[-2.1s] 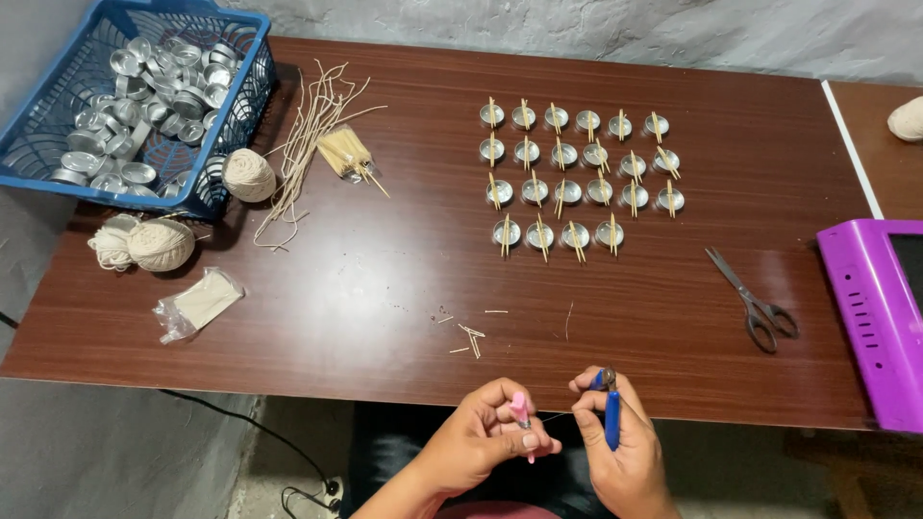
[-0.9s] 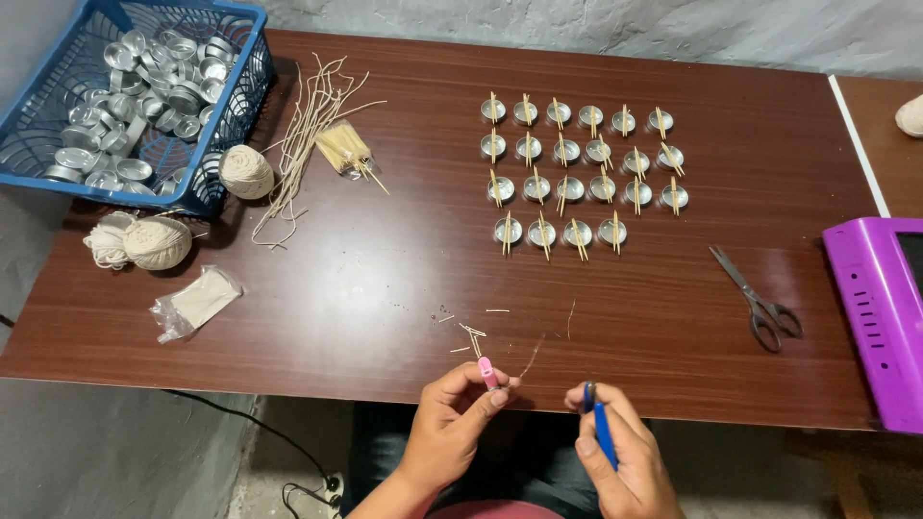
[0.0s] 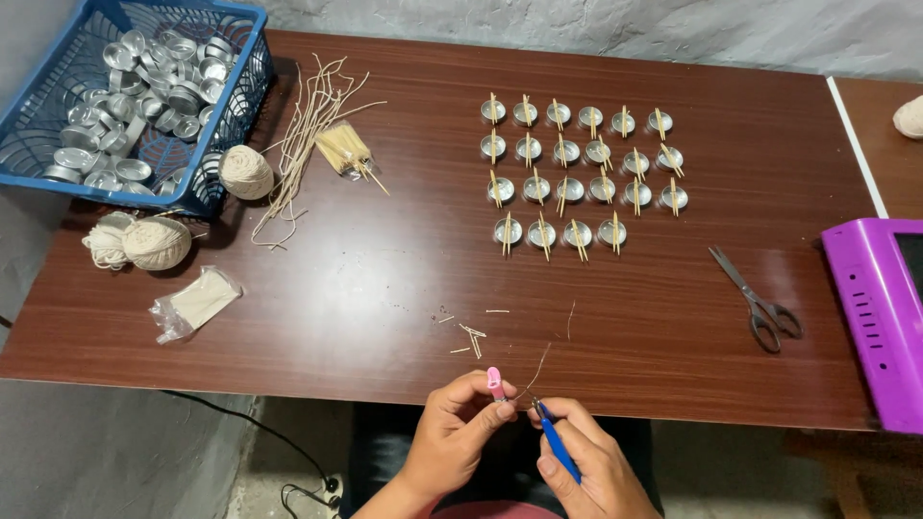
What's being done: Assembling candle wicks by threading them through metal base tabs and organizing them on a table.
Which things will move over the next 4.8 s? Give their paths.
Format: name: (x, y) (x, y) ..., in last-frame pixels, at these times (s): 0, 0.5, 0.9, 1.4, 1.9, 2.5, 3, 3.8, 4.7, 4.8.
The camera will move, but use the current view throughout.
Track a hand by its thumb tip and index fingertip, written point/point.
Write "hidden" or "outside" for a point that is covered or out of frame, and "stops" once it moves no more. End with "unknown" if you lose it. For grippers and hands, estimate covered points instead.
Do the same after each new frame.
blue-handled wire cutters: (554, 437) (553, 437) (553, 436) (561, 406) (577, 390) (685, 340) stops
pink hair clip: (496, 388) (494, 385) (498, 384) (489, 366) (480, 350) (485, 362) (527, 418) (613, 327) (612, 334) (612, 334)
thin wire piece: (538, 372) (537, 372) (544, 373) (551, 353) (565, 340) (569, 333) stops
left hand: (513, 407)/(514, 394) (507, 406)/(507, 393) (512, 401)/(515, 393) (500, 378)/(504, 370) (488, 364)/(491, 355) (484, 381)/(500, 361) (538, 436)/(531, 425) (495, 476)/(489, 478) (502, 485)/(503, 480) (502, 484)/(502, 476)
right hand: (541, 457)/(533, 449) (541, 457)/(525, 429) (543, 450)/(535, 445) (553, 413)/(558, 425) (597, 393)/(596, 443) (668, 362)/(694, 369) (650, 372)/(681, 351) (621, 341)/(621, 333) (614, 344)/(622, 333) (613, 346)/(622, 333)

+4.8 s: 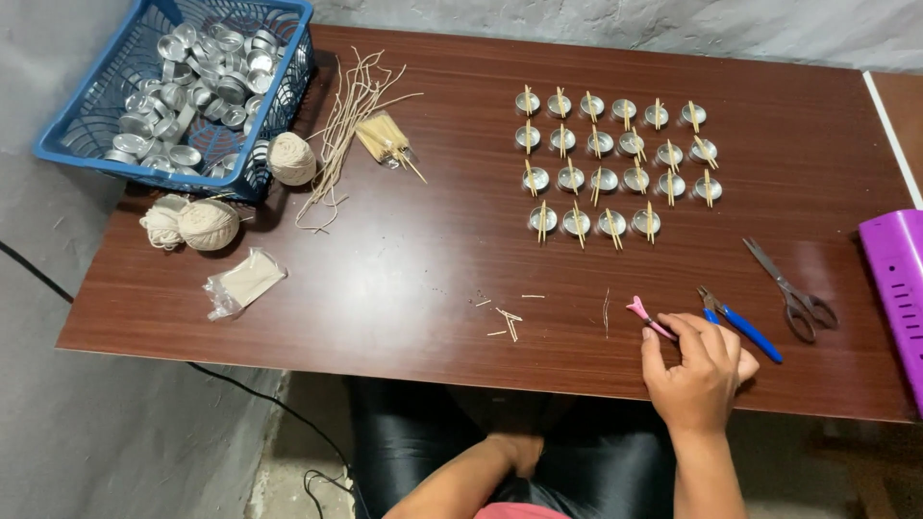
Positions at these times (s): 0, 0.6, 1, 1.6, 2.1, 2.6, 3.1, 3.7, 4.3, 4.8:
small metal wick tab: hidden hidden hidden hidden hidden hidden hidden (435, 216) (437, 278) (449, 291)
left hand: (528, 473)/(528, 466) (535, 478)/(555, 483) (478, 333)/(475, 324) (415, 271)/(415, 249) (408, 231)/(403, 220) (396, 175)/(405, 171) (405, 174)/(404, 174) (430, 209)/(433, 206) (444, 293)/(451, 287) (446, 307)/(448, 303)
right hand: (650, 333)/(660, 321) (653, 334)/(661, 323) (656, 337)/(662, 327) (659, 331)/(662, 328) (656, 333)/(659, 330) (656, 336)/(659, 332) (653, 336)/(659, 332) (653, 335)/(658, 331) (653, 337)/(660, 332) (637, 344)/(638, 339)

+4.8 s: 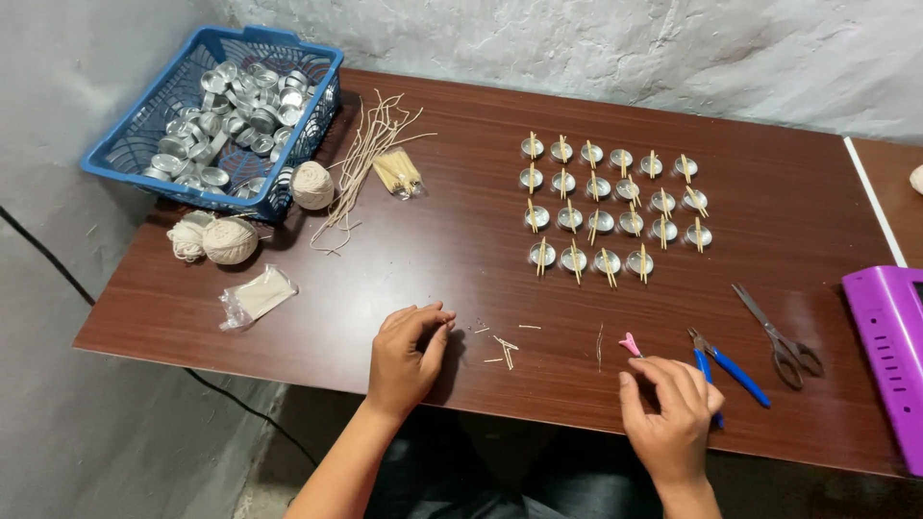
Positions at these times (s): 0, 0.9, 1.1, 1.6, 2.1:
short wick piece: (529, 326) (524, 346) (527, 364) (497, 368) (521, 386)
small metal wick tab: (451, 311) (471, 334) (494, 360) hidden hidden
left hand: (448, 326)/(450, 322) (462, 343)/(468, 333) (490, 364)/(497, 352) (489, 372)/(497, 366) (502, 393)/(515, 378)
right hand: (628, 374)/(629, 368) (533, 350)/(532, 353) (534, 372)/(533, 371) (503, 371)/(496, 363) (513, 400)/(505, 383)

